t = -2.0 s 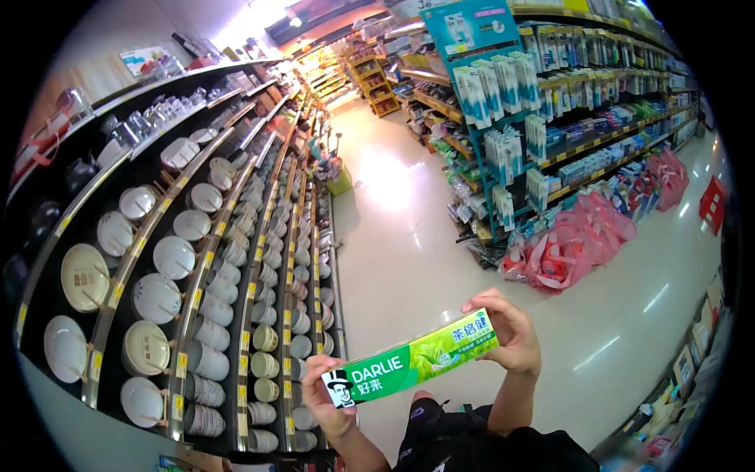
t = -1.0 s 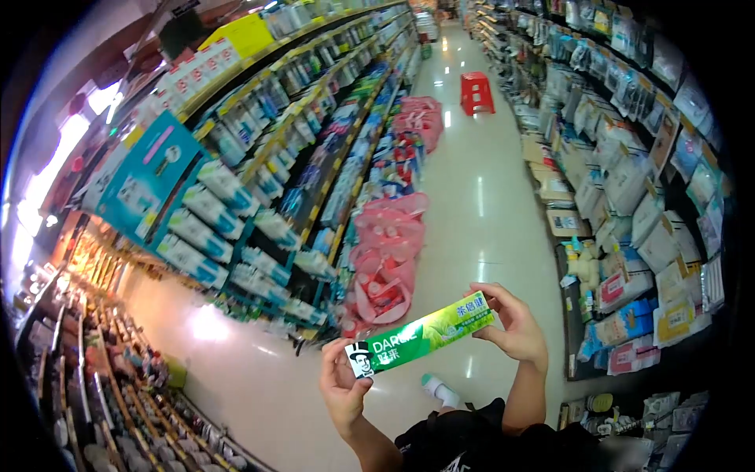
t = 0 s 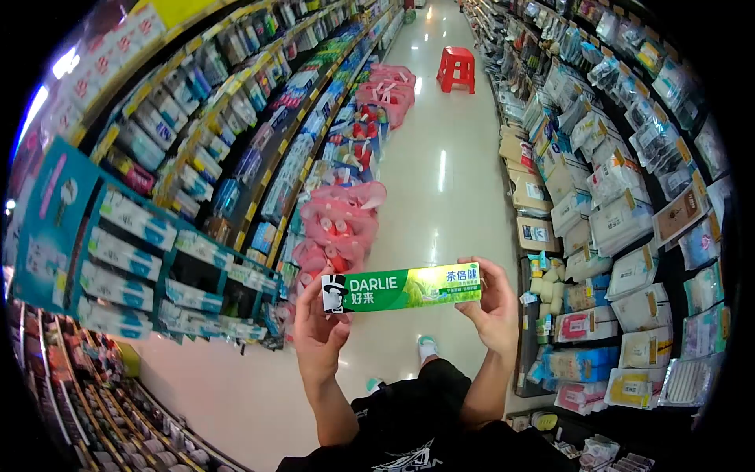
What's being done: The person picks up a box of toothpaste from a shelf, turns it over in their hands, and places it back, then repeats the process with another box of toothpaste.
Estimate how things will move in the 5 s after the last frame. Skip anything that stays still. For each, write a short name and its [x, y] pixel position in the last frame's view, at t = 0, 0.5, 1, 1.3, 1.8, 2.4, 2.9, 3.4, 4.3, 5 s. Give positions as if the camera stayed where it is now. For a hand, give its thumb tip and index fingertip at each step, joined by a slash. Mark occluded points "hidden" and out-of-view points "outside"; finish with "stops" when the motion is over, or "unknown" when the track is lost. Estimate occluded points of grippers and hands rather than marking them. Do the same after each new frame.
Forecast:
green Darlie toothpaste box: [402, 288] [464, 212] [469, 138] [431, 120] [425, 117] [455, 70] [453, 61] [432, 52] [431, 32] [421, 25]
left hand: [347, 324]/[320, 277] [450, 184]/[428, 163] [431, 103]/[418, 88] [390, 85]/[377, 78] [391, 83]/[376, 77] [439, 32]/[425, 30] [440, 28]/[429, 23] [417, 23]/[409, 19] [429, 7]/[418, 7] [415, 2]/[407, 4]
right hand: [453, 303]/[472, 259] [537, 203]/[548, 170] [505, 103]/[515, 91] [458, 69]/[462, 71] [450, 62]/[448, 66] [488, 30]/[484, 34] [479, 25]/[477, 28] [450, 20]/[450, 22] [447, 10]/[449, 9] [430, 7]/[433, 6]

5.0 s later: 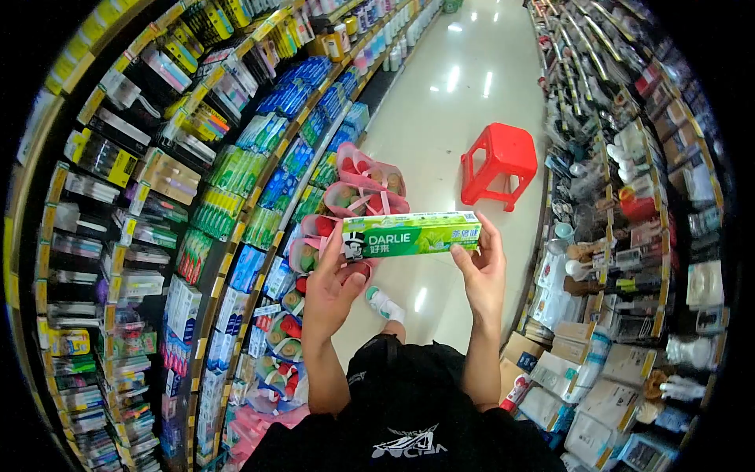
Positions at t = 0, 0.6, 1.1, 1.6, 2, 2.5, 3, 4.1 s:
green Darlie toothpaste box: [412, 235] [325, 187] [276, 199] [235, 200] [231, 194] [230, 189] [233, 187] hidden
left hand: [363, 271]/[341, 224] [289, 186]/[269, 178] [254, 192]/[249, 202] [222, 187]/[219, 202] [216, 183]/[218, 194] [214, 175]/[218, 191] [363, 249]/[358, 252] [388, 383]/[378, 385]
right hand: [451, 246]/[475, 213] [340, 152]/[346, 134] [279, 155]/[276, 142] [243, 168]/[241, 152] [239, 173]/[238, 157] [235, 166]/[236, 155] [390, 207]/[390, 205] [429, 359]/[433, 362]

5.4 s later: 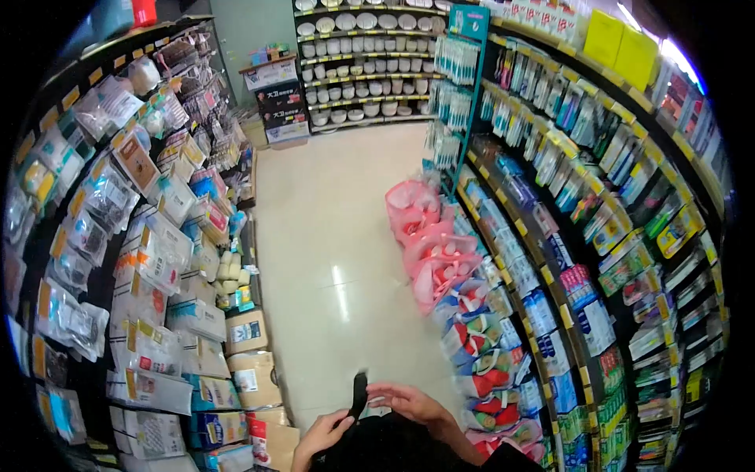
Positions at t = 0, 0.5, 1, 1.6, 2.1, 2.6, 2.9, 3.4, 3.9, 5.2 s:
left hand: [352, 421]/[354, 416] [337, 343]/[338, 344] [278, 243]/[284, 234] [275, 188]/[286, 196] [274, 146]/[288, 153] [326, 115]/[332, 120] [322, 101]/[326, 103] [305, 98]/[311, 106] [285, 90]/[292, 95] [289, 60]/[290, 64]
right hand: [388, 398]/[368, 388] [377, 304]/[367, 303] [316, 205]/[317, 200] [304, 178]/[305, 180] [308, 159]/[308, 162] [327, 137]/[324, 144] [358, 123]/[351, 128] [324, 85]/[319, 94] [313, 93]/[314, 99] [308, 52]/[304, 57]

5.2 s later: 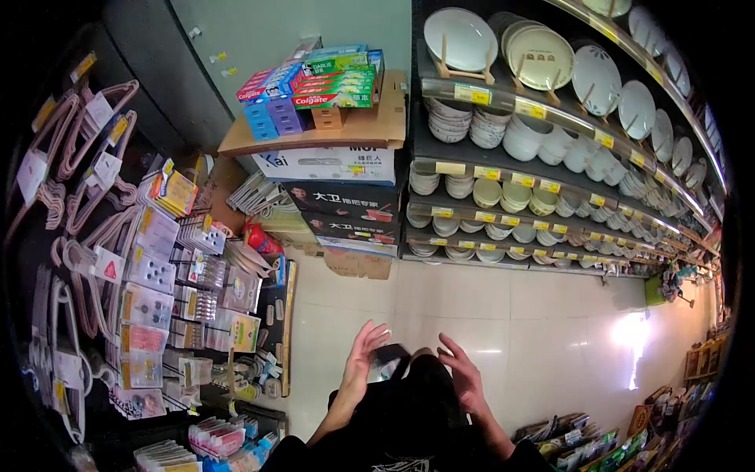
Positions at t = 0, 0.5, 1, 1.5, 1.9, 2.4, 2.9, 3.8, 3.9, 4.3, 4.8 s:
red and green Colgate toothpaste box: [334, 100] [334, 100] [334, 100] [334, 100] [333, 100] [334, 107] [348, 144] [400, 329] [402, 362] [373, 469] outside
left hand: [364, 357]/[372, 324] [308, 259]/[335, 240] [331, 163]/[328, 163] [308, 112]/[288, 104] [306, 115]/[291, 103] [303, 122]/[291, 106] [310, 149]/[314, 126] [357, 252]/[402, 263] [365, 282]/[411, 293] [375, 422]/[413, 422] outside
right hand: [468, 391]/[442, 352] [417, 267]/[410, 266] [404, 166]/[402, 167] [377, 101]/[377, 104] [366, 93]/[372, 97] [370, 100]/[373, 102] [382, 148]/[395, 156] [395, 385]/[419, 387] [389, 414]/[413, 419] outside outside

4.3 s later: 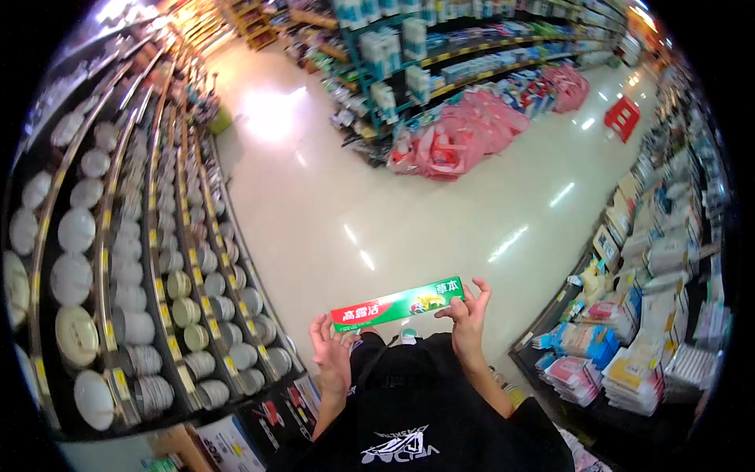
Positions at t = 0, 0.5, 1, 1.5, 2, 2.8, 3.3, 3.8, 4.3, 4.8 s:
red and green Colgate toothpaste box: [398, 304] [472, 282] [508, 212] [520, 161] [570, 154] [617, 141] [609, 105] [598, 85] [601, 77] [602, 74]
left hand: [313, 360]/[324, 314] [393, 288]/[400, 251] [452, 190]/[450, 178] [471, 137]/[470, 138] [539, 117]/[535, 128] [602, 109]/[595, 116] [593, 81]/[589, 89] [582, 64]/[576, 71] [588, 64]/[585, 65] [592, 64]/[587, 63]
right hand: [454, 299]/[471, 278] [521, 304]/[527, 296] [549, 240]/[557, 239] [557, 184]/[574, 186] [597, 175]/[602, 181] [634, 162]/[637, 167] [627, 121]/[629, 124] [615, 97]/[616, 100] [616, 85]/[616, 88] [614, 82]/[614, 85]

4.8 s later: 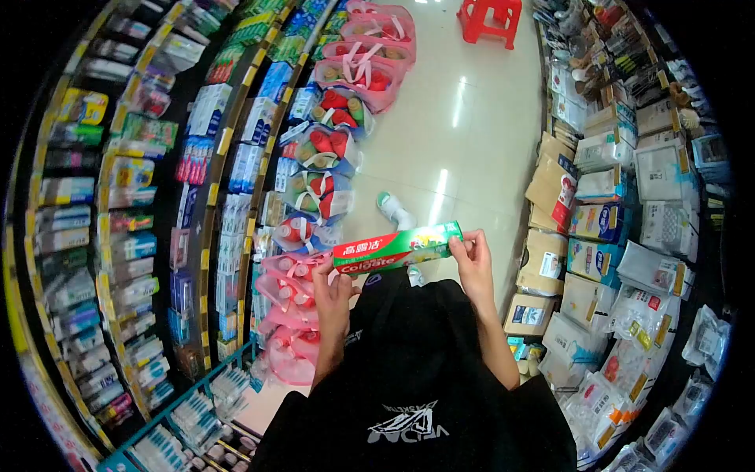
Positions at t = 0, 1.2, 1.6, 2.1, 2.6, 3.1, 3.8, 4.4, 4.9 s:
red and green Colgate toothpaste box: [398, 248] [312, 64] [282, 46] [239, 58] [233, 66] [234, 61] hidden hidden hidden
left hand: [346, 272]/[335, 260] [306, 78]/[285, 87] [273, 53]/[274, 65] [238, 65]/[231, 86] [230, 71]/[230, 81] [297, 79]/[294, 84] [369, 176]/[358, 178] [423, 310]/[416, 318] [388, 369]/[389, 365]
right hand: [453, 240]/[458, 238] [338, 42]/[344, 51] [295, 28]/[300, 31] [251, 48]/[253, 40] [240, 55]/[240, 59] [318, 65]/[318, 68] [359, 142]/[360, 140] [431, 269]/[442, 270] [325, 356]/[332, 355]

